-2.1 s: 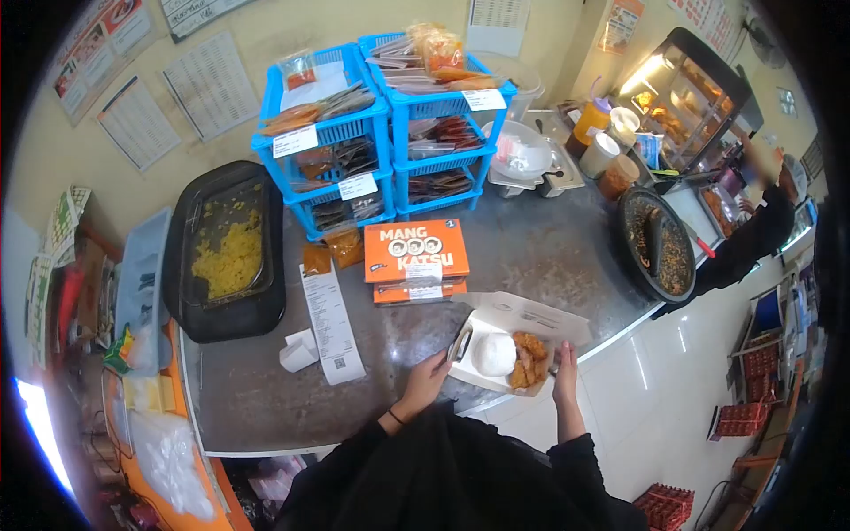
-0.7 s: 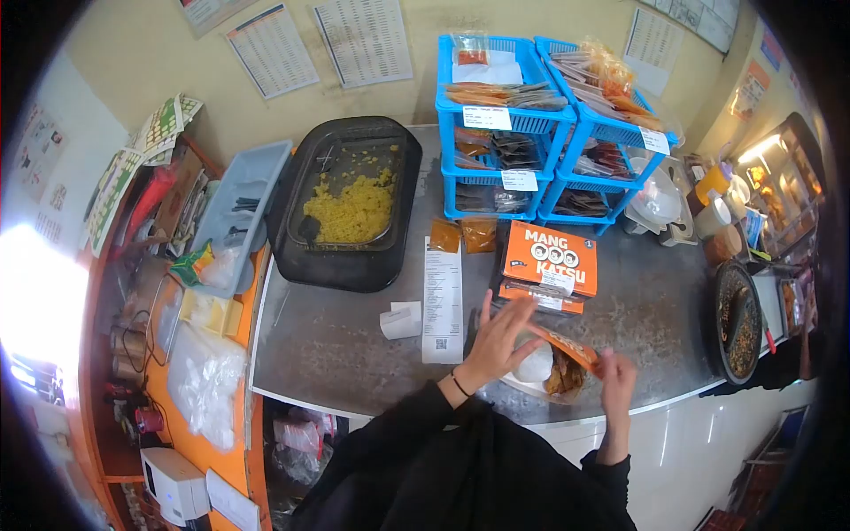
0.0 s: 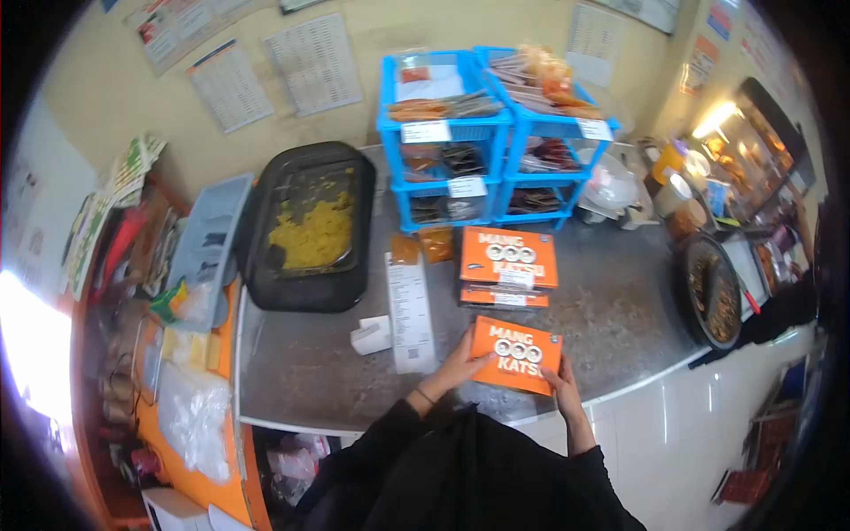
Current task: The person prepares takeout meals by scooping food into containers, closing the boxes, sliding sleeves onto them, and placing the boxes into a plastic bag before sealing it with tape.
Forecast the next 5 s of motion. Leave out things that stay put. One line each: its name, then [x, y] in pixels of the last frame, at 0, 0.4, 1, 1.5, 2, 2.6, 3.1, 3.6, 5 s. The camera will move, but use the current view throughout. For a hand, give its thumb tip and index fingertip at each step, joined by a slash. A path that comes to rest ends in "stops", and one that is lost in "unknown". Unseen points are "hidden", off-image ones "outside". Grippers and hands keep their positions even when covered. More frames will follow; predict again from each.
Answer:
curled white label backing paper: [372, 335] [372, 335] [372, 335] [372, 335] [374, 338] [395, 364] [393, 344] [392, 319] [392, 319]
white order sticker: hidden hidden hidden hidden hidden hidden [404, 376] [509, 373] hidden
left hand: [495, 355]/[482, 323] [484, 343]/[479, 328] [496, 393]/[507, 356] [491, 393]/[500, 361] [372, 343]/[349, 322] [382, 368]/[382, 355] [384, 344]/[381, 336] [449, 356]/[449, 323] [307, 507]/[273, 497]
right hand: [543, 370]/[554, 347] [554, 370]/[552, 354] [525, 401]/[531, 367] [527, 400]/[522, 383] [435, 369]/[437, 337] [395, 367]/[388, 349] [426, 391]/[420, 385] [518, 372]/[535, 363] [243, 470]/[242, 465]

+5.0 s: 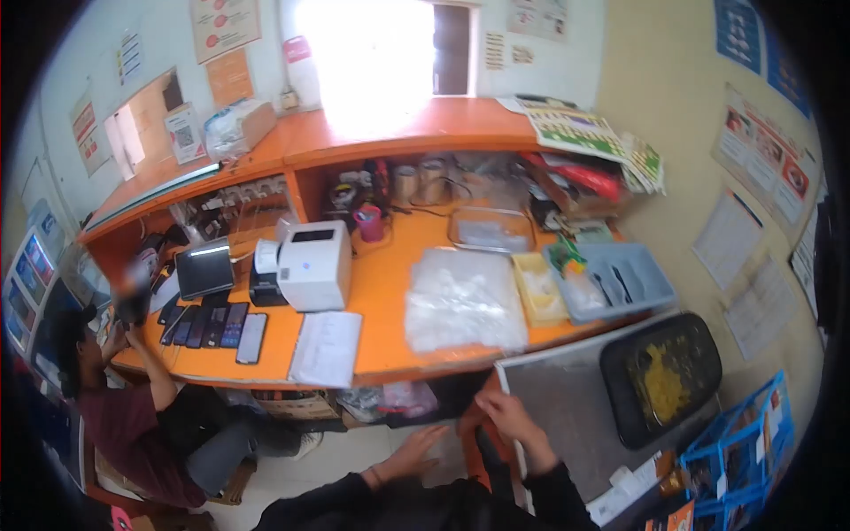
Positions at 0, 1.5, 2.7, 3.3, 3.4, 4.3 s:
large clear plastic bag: hidden [464, 334] [528, 394] [581, 430] [568, 423] [545, 421]
small clear plastic packets: hidden hidden hidden [605, 291] [605, 291] [594, 271]
left hand: [442, 462]/[449, 429] [399, 269]/[433, 269] [526, 317]/[520, 315] [579, 404]/[593, 393] [562, 389]/[575, 381] [561, 303]/[566, 288]
right hand: [487, 403]/[487, 398] [581, 251]/[572, 255] [582, 489]/[573, 484] [609, 414]/[615, 406] [580, 428]/[592, 422] [614, 260]/[616, 264]

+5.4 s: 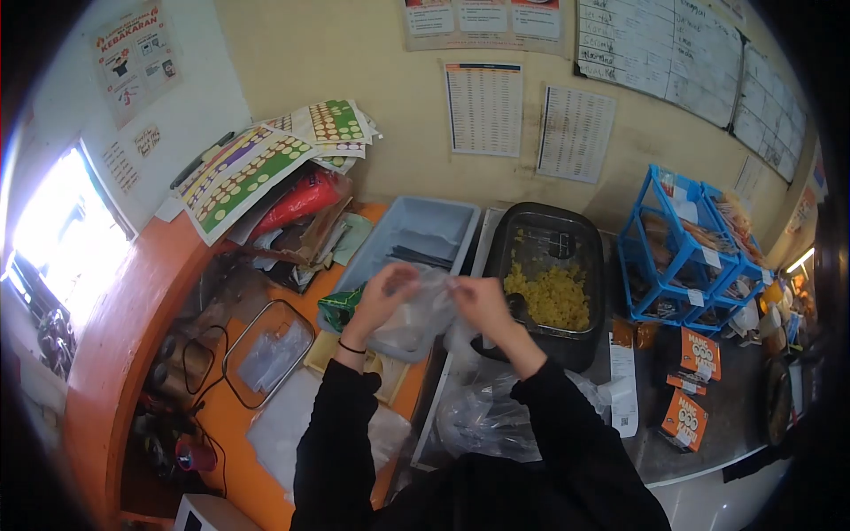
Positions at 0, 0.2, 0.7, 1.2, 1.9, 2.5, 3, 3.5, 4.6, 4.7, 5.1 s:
orange Mang Katsu meal box: [683, 419] [683, 419] [683, 419] [683, 419] [681, 418] [558, 416] [545, 420] [541, 408] hidden hidden hidden
orange Mang Katsu meal box: [699, 354] [699, 354] [699, 354] [699, 354] [699, 354] [699, 354] [699, 354] [699, 355] [542, 402] stops
large clear plastic bag: [494, 414] [494, 414] [494, 414] [517, 414] [526, 418] [525, 420] [521, 422] [509, 416] [510, 415] [512, 413] [519, 412]
small clear plastic packets: [418, 309] [499, 309] [522, 271] [511, 400] [557, 416] hidden hidden hidden hidden hidden hidden
left hand: [417, 295]/[416, 285] [401, 327]/[397, 315] [440, 315]/[438, 306] [472, 422]/[449, 392] [497, 404]/[486, 382] [492, 413]/[479, 389] [487, 422]/[468, 394] [483, 429]/[470, 397] [471, 414]/[470, 409] [498, 422]/[481, 406] [538, 424]/[528, 409]
right hand: [453, 297]/[449, 275] [516, 281]/[507, 258] [505, 336]/[523, 285] [527, 425]/[517, 411] [675, 440]/[688, 391] [561, 439]/[554, 391] [541, 448]/[529, 396] [688, 370]/[688, 330] [556, 422]/[552, 374] [608, 399]/[612, 356] [679, 396]/[681, 348]

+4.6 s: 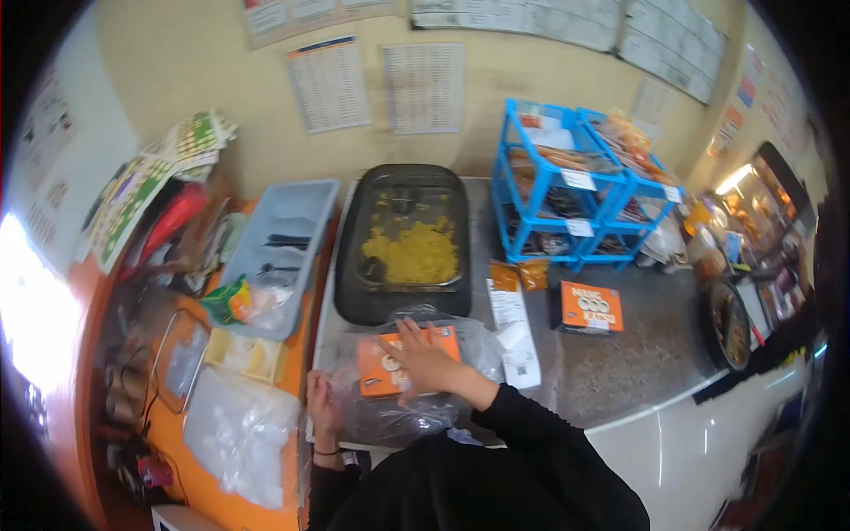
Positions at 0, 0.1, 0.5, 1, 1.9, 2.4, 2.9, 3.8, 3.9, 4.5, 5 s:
orange Mang Katsu meal box: [588, 307] [588, 307] [591, 306] [491, 347] [400, 367] [364, 389] [385, 385] stops
large clear plastic bag: [409, 378] [417, 374] [433, 376] [401, 393] [403, 380] [246, 455] [306, 374] [362, 363] [354, 367] [360, 376] [381, 403]
left hand: [320, 381]/[322, 376] [342, 386]/[329, 372] [377, 384]/[364, 370] [349, 364]/[360, 346] [284, 341]/[313, 331] [204, 341]/[230, 262] [380, 393]/[309, 331] [383, 373]/[377, 347] [400, 383]/[384, 347] [407, 363]/[403, 351] [402, 398]/[399, 374]
right hand: [414, 381]/[390, 332] [472, 351]/[462, 304] [587, 335]/[577, 284] [499, 381]/[456, 323] [522, 301]/[512, 283] [435, 305]/[540, 138] [297, 333]/[281, 256] [400, 360]/[390, 346] [391, 364]/[383, 353] [332, 375]/[298, 353] [414, 379]/[386, 377]

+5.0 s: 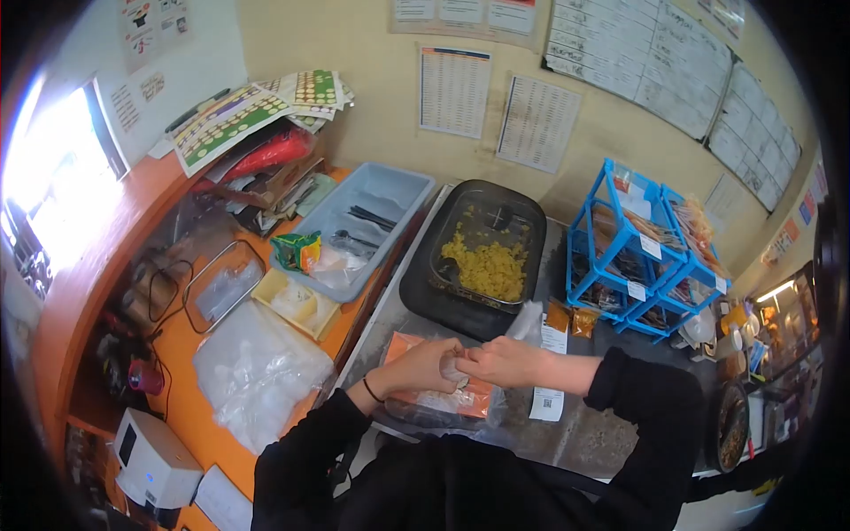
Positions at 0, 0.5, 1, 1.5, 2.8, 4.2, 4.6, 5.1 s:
large clear plastic bag: [449, 378] [472, 387] [458, 376] [464, 379] [453, 362] [432, 339] [433, 355] [434, 355]
left hand: [458, 383]/[463, 362] [448, 386]/[449, 376] [440, 389]/[447, 379] [444, 386]/[448, 380] [449, 391]/[453, 379] [442, 377]/[445, 366] [439, 376]/[440, 359] [440, 376]/[437, 356]
right hand: [476, 370]/[453, 360] [472, 346]/[471, 351] [388, 334]/[386, 332] [393, 338]/[390, 333] [465, 357]/[457, 346] [459, 394]/[452, 388] [468, 387]/[454, 376] [467, 386]/[456, 377]

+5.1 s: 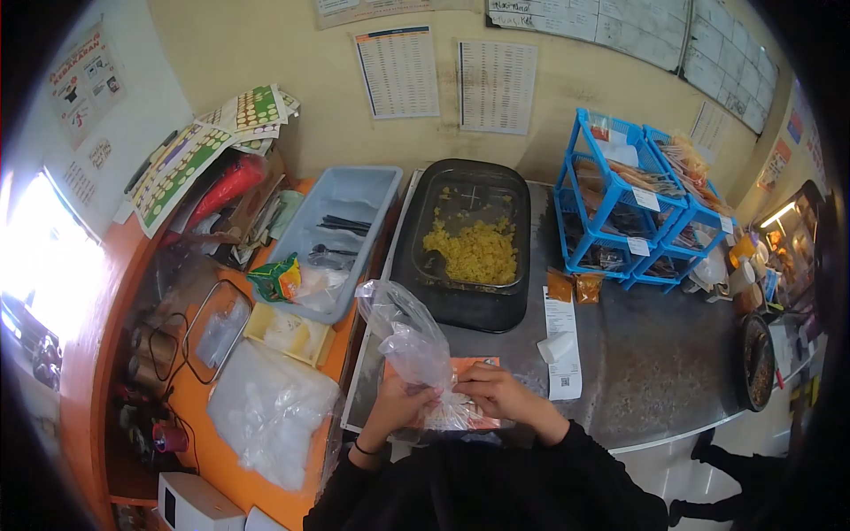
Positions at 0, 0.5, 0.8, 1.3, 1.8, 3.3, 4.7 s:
orange Mang Katsu meal box: [442, 393] [442, 393] [442, 393] [442, 393] [450, 383] [440, 356] hidden
large clear plastic bag: [428, 372] [426, 369] [425, 365] [437, 421] [427, 357] [395, 356] hidden
long paper receipt: [562, 342] [562, 342] [562, 342] [562, 342] [562, 344] [476, 375] [711, 465]
left hand: [439, 391]/[432, 370] [436, 389]/[432, 369] [437, 388]/[437, 377] [445, 418]/[449, 403] [426, 369]/[433, 352] [477, 366]/[481, 331] [683, 496]/[698, 473]
right hand: [470, 396]/[456, 391] [462, 405]/[442, 397] [451, 414]/[439, 404] [474, 369]/[474, 364] [564, 338]/[576, 322] [486, 395]/[494, 369] outside

